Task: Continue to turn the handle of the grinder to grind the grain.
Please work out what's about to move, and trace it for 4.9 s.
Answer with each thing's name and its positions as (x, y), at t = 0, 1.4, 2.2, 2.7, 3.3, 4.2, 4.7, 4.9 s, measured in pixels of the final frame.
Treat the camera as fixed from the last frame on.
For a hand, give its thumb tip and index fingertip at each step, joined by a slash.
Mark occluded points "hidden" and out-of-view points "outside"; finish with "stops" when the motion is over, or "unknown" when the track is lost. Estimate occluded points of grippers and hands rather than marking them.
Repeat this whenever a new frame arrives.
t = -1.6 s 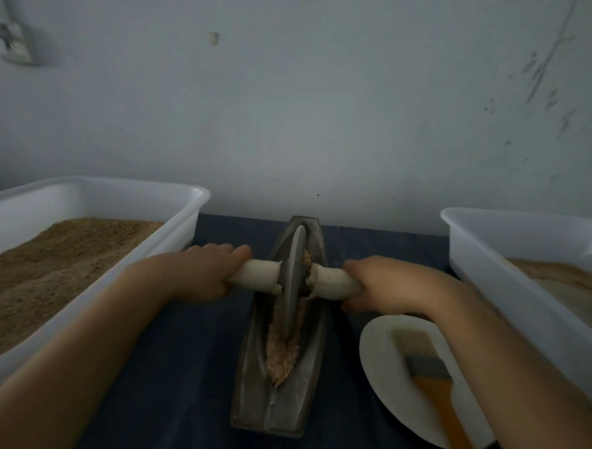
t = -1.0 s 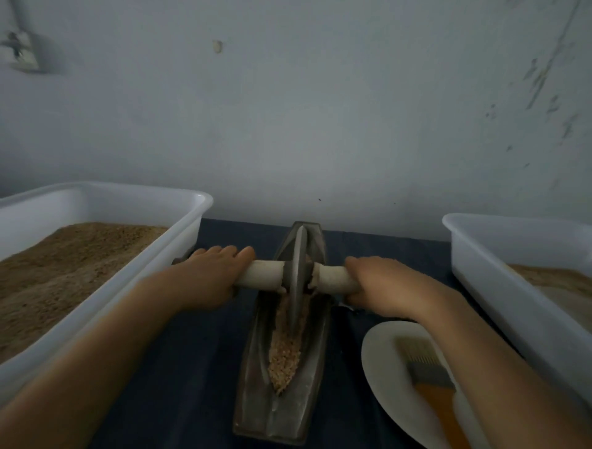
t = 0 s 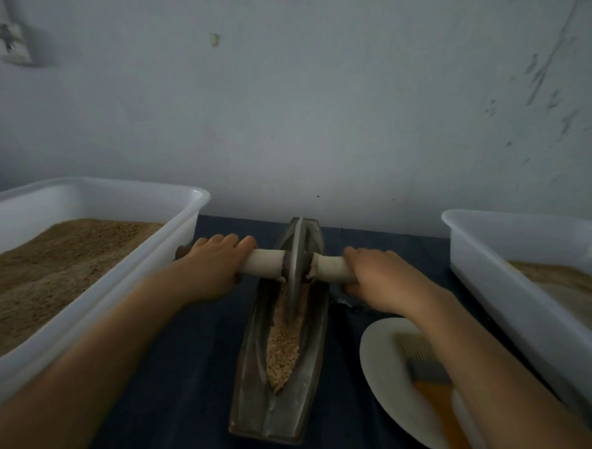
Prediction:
metal grinding wheel with handles: (297, 266) (292, 296) (297, 272) (292, 287) (299, 270) (300, 262) (294, 291) (297, 268)
left hand: (248, 272)/(259, 244) (229, 307)/(244, 284) (245, 279)/(257, 250) (235, 298)/(251, 278) (248, 278)/(258, 250) (250, 267)/(259, 239) (238, 298)/(250, 277) (248, 270)/(256, 246)
right hand: (341, 278)/(344, 267) (342, 328)/(347, 311) (340, 289)/(344, 276) (337, 319)/(344, 302) (341, 287)/(347, 275) (340, 272)/(343, 259) (341, 326)/(346, 311) (341, 289)/(347, 277)

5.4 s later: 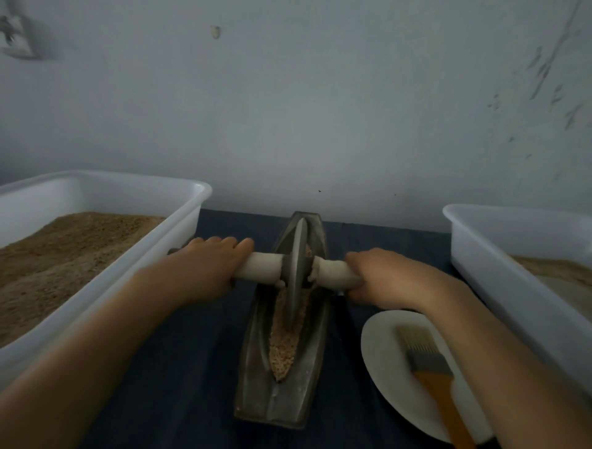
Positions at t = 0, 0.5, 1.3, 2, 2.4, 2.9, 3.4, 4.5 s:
metal grinding wheel with handles: (296, 270) (297, 268) (293, 289) (303, 252) (293, 289) (306, 246) (294, 290) (293, 293)
left hand: (245, 278)/(257, 248) (244, 274)/(255, 251) (231, 300)/(245, 280) (251, 256)/(261, 229) (227, 303)/(241, 281) (249, 250)/(263, 225) (228, 306)/(244, 283) (227, 304)/(241, 288)
right hand: (344, 290)/(347, 277) (341, 289)/(347, 276) (347, 317)/(352, 305) (343, 264)/(347, 252) (345, 320)/(349, 308) (342, 257)/(348, 244) (345, 320)/(346, 305) (345, 326)/(349, 311)

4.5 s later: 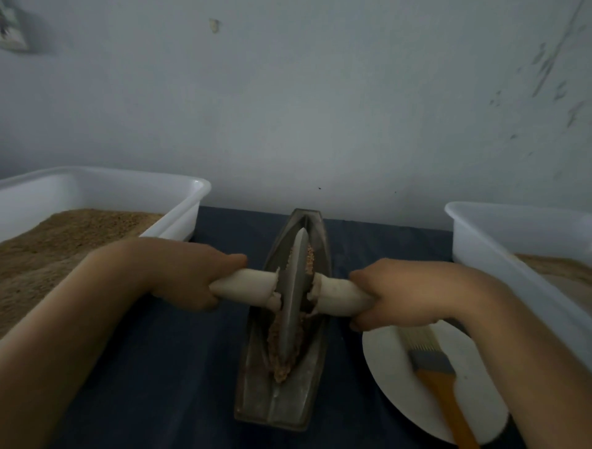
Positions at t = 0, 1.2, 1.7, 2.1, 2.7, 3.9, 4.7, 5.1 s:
metal grinding wheel with handles: (294, 292) (296, 279) (300, 253) (294, 290) (302, 248) (297, 259) (302, 249) (298, 274)
left hand: (226, 303)/(241, 286) (234, 291)/(251, 270) (250, 256)/(259, 230) (229, 302)/(241, 282) (252, 253)/(261, 229) (246, 267)/(258, 243) (248, 253)/(258, 231) (239, 282)/(256, 260)
right hand: (347, 325)/(351, 310) (343, 305)/(350, 293) (341, 266)/(346, 253) (344, 322)/(349, 306) (342, 258)/(345, 246) (342, 275)/(348, 264) (341, 263)/(345, 250) (345, 294)/(348, 281)

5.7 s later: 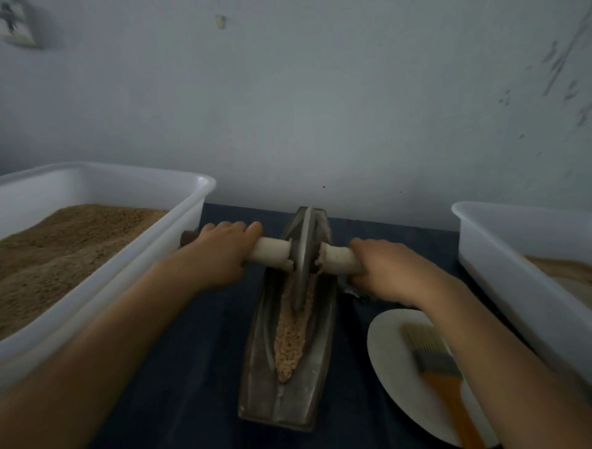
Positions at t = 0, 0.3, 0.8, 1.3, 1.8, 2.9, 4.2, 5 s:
metal grinding wheel with handles: (304, 256) (306, 250) (299, 284) (307, 244) (299, 288) (299, 288) (306, 259) (299, 289)
left hand: (248, 259)/(261, 236) (254, 254)/(265, 227) (233, 293)/(251, 272) (251, 248)/(263, 227) (230, 299)/(250, 279) (233, 304)/(253, 282) (257, 262)/(260, 242) (236, 301)/(248, 281)
right hand: (348, 272)/(353, 262) (345, 262)/(351, 250) (348, 316)/(354, 300) (347, 254)/(351, 242) (350, 321)/(357, 308) (355, 320)/(359, 308) (348, 275)/(353, 263) (354, 320)/(361, 309)

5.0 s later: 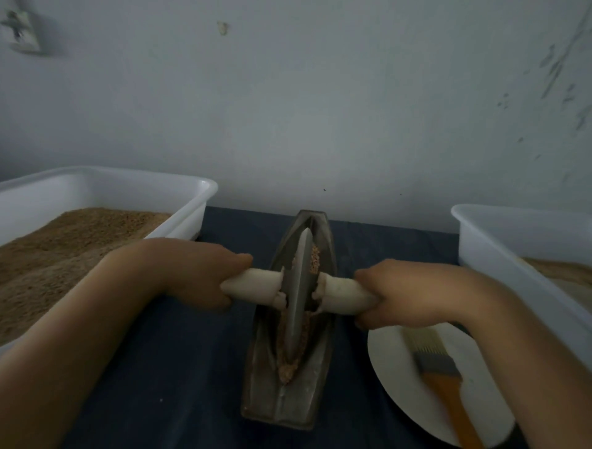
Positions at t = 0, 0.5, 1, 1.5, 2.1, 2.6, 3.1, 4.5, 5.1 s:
metal grinding wheel with handles: (300, 291) (308, 248) (298, 291) (305, 253) (300, 292) (307, 252) (301, 281) (299, 285) (307, 254)
left hand: (238, 303)/(250, 283) (261, 253)/(266, 229) (238, 303)/(252, 281) (259, 258)/(264, 235) (240, 306)/(259, 283) (259, 256)/(264, 233) (244, 293)/(263, 268) (241, 300)/(256, 278) (259, 256)/(266, 234)
right hand: (354, 321)/(361, 311) (348, 258)/(350, 244) (353, 325)/(358, 310) (348, 264)/(351, 251) (356, 324)/(362, 312) (347, 262)/(351, 249) (352, 304)/(355, 293) (351, 310)/(354, 299) (347, 267)/(352, 253)

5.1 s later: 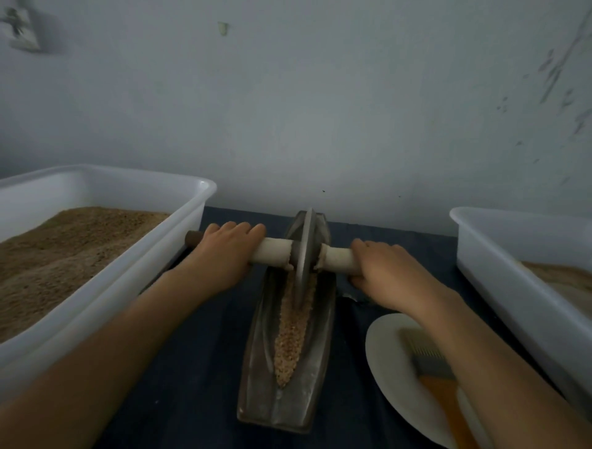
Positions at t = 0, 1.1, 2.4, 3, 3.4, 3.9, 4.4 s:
metal grinding wheel with handles: (305, 256) (305, 255) (300, 280) (306, 252) (303, 267) (300, 275) (304, 261)
left hand: (257, 257)/(265, 235) (258, 259)/(264, 235) (250, 293)/(261, 268) (261, 256)/(263, 234) (257, 276)/(263, 248) (250, 289)/(257, 269) (263, 267)/(266, 242)
right hand: (346, 269)/(351, 255) (347, 268)/(353, 258) (347, 302)/(353, 288) (345, 264)/(349, 249) (346, 283)/(350, 269) (347, 294)/(351, 281) (345, 277)/(348, 263)

